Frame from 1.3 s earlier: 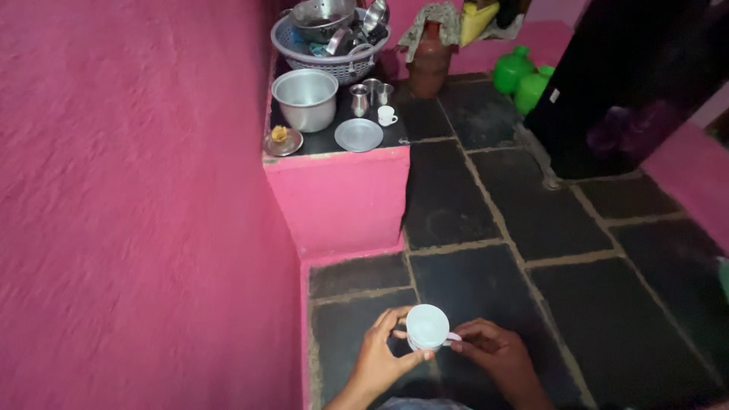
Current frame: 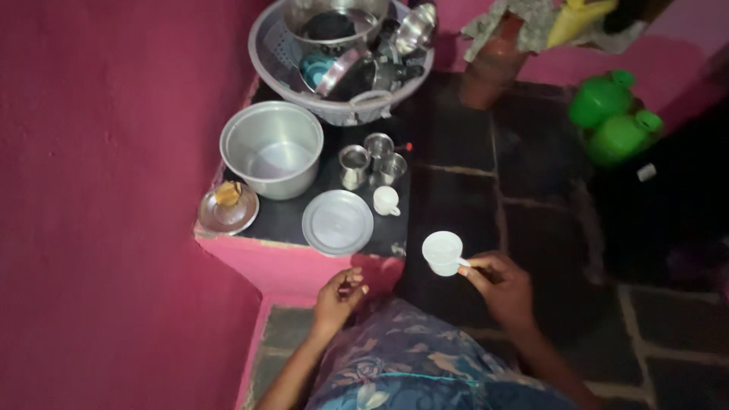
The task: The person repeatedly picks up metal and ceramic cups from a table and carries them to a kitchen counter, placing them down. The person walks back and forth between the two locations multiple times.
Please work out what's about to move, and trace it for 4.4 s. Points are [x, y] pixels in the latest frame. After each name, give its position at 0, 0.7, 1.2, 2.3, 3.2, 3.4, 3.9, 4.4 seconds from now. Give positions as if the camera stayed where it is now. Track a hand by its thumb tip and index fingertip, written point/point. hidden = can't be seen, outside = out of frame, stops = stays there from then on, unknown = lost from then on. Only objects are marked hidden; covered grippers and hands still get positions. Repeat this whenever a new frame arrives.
white ceramic cup: [443, 252] [417, 142] [416, 127] [358, 195] [357, 185] [354, 186] [345, 187] [353, 195]
white ceramic cup: [386, 200] [386, 200] [386, 200] [386, 200] [386, 200] [371, 165] [347, 163] [354, 175]
left hand: [363, 289]/[357, 271] [353, 265]/[336, 265] [347, 260]/[335, 262] [330, 243]/[310, 245] [358, 201]/[350, 196] [359, 202]/[351, 196] [356, 205]/[342, 197] [363, 225]/[340, 222]
right hand: [463, 270]/[465, 264] [422, 147]/[423, 141] [422, 138]/[419, 139] [369, 205]/[372, 202] [381, 198]/[376, 193] [389, 184]/[380, 172] [368, 186]/[352, 163] [388, 194]/[374, 188]

